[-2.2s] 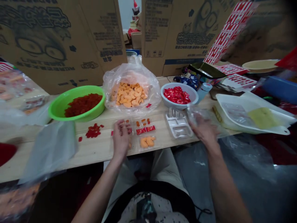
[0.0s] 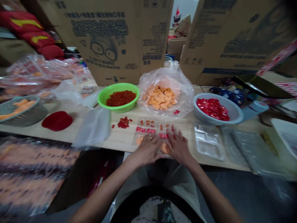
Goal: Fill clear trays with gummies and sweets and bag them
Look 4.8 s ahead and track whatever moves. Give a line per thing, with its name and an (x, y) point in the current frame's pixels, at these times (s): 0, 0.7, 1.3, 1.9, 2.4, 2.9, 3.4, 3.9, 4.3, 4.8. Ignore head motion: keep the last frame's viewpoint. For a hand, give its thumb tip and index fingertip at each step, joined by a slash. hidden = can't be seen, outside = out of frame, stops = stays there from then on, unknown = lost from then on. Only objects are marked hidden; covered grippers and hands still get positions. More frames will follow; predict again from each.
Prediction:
clear plastic bag: hidden hidden hidden (95, 127) (94, 128) (93, 129) (90, 130) (87, 130) (98, 132) (120, 123)
left hand: (160, 153)/(163, 139) (130, 127)/(118, 121) (108, 122)/(104, 120) (78, 133)/(76, 134) unknown
right hand: (169, 142)/(169, 131) (147, 134)/(147, 125) (149, 130)/(150, 122) (150, 132)/(149, 125) (126, 138)/(122, 132) (110, 150)/(101, 140) (107, 139)/(101, 132) (104, 137)/(105, 136) (115, 134)/(114, 137) (161, 131)/(160, 124)

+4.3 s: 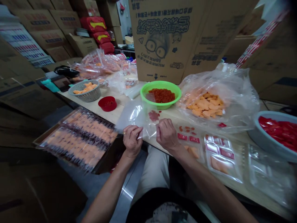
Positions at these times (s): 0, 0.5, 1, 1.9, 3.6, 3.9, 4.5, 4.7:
clear tray filled with sweets: (189, 144) (189, 144) (196, 156) (218, 198) (190, 154) (180, 142) (174, 130) (177, 129)
clear plastic bag: (145, 121) (159, 118) (162, 123) (183, 136) (184, 137) (178, 136) (175, 125) (178, 128)
left hand: (141, 131)/(142, 130) (162, 140)/(171, 132) (172, 138)/(178, 131) (181, 146)/(192, 137) (186, 171)/(188, 145) (180, 164)/(183, 146) (174, 147)/(171, 136) (170, 146)/(174, 142)
right hand: (158, 128)/(156, 130) (202, 139)/(201, 131) unknown

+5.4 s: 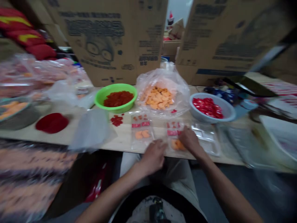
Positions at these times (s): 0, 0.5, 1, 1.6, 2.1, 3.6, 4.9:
clear tray filled with sweets: (176, 136) (175, 135) (156, 136) (119, 141) (103, 168) (114, 143) (167, 131)
clear plastic bag: hidden (89, 133) (88, 131) (84, 132) (84, 131) (101, 127) (168, 129)
left hand: (160, 156)/(166, 145) (142, 150)/(146, 143) (97, 144)/(100, 146) (96, 144)/(98, 141) (88, 144)/(93, 142) (98, 145)/(108, 133) (161, 147)/(164, 141)
right hand: (184, 136)/(183, 132) (178, 134)/(180, 133) (160, 133)/(160, 130) (124, 138)/(124, 136) (108, 156)/(107, 155) (120, 135)/(123, 133) (169, 152)/(163, 148)

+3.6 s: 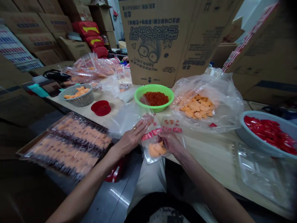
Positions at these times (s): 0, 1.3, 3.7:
clear tray filled with sweets: (173, 130) (173, 130) (108, 124)
clear tray filled with sweets: (153, 139) (206, 145) (107, 122)
clear plastic bag: (173, 130) (173, 130) (108, 124)
clear plastic bag: (147, 121) (214, 143) (106, 122)
left hand: (137, 136)/(150, 128) (196, 160)/(201, 155) (98, 120)/(98, 121)
right hand: (158, 134)/(159, 132) (206, 170)/(197, 162) (164, 142)/(163, 138)

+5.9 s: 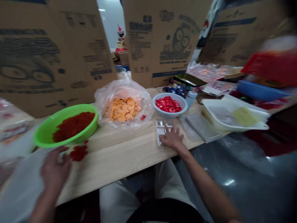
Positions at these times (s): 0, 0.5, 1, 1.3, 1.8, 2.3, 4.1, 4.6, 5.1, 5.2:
stack of clear compartment trays: (164, 132) (157, 131) (144, 147) (141, 147) (141, 146) (141, 148) (143, 147) (161, 139) (178, 137) (178, 135)
empty clear compartment tray: hidden hidden hidden hidden hidden hidden (99, 171) (131, 153) (129, 154) (129, 156)
left hand: (73, 154)/(70, 150) (148, 140)/(147, 139) (144, 145)/(140, 147) (139, 146)/(137, 150) (140, 141)/(136, 148) (138, 148)/(137, 151) (76, 175)/(72, 181) (139, 161)/(137, 151) (152, 167)/(147, 155) (154, 171)/(146, 157)
right hand: (160, 137)/(165, 127) (147, 136)/(153, 124) (144, 150)/(138, 134) unknown

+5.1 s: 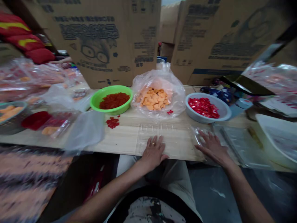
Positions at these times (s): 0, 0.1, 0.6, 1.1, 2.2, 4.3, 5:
red gummy: hidden hidden hidden (111, 124) (168, 121) (151, 129) (151, 129)
red gummy: hidden hidden hidden (115, 125) (176, 125) (173, 130) (171, 125)
left hand: (168, 157)/(166, 145) (169, 161)/(164, 147) (121, 134)/(125, 134) (108, 127)/(111, 124) (165, 123)/(168, 123) unknown
right hand: (197, 142)/(200, 130) (193, 141)/(198, 132) (163, 135)/(162, 128) (118, 131)/(116, 125) (178, 127)/(177, 125) (175, 129)/(174, 129) (172, 125)/(169, 125)

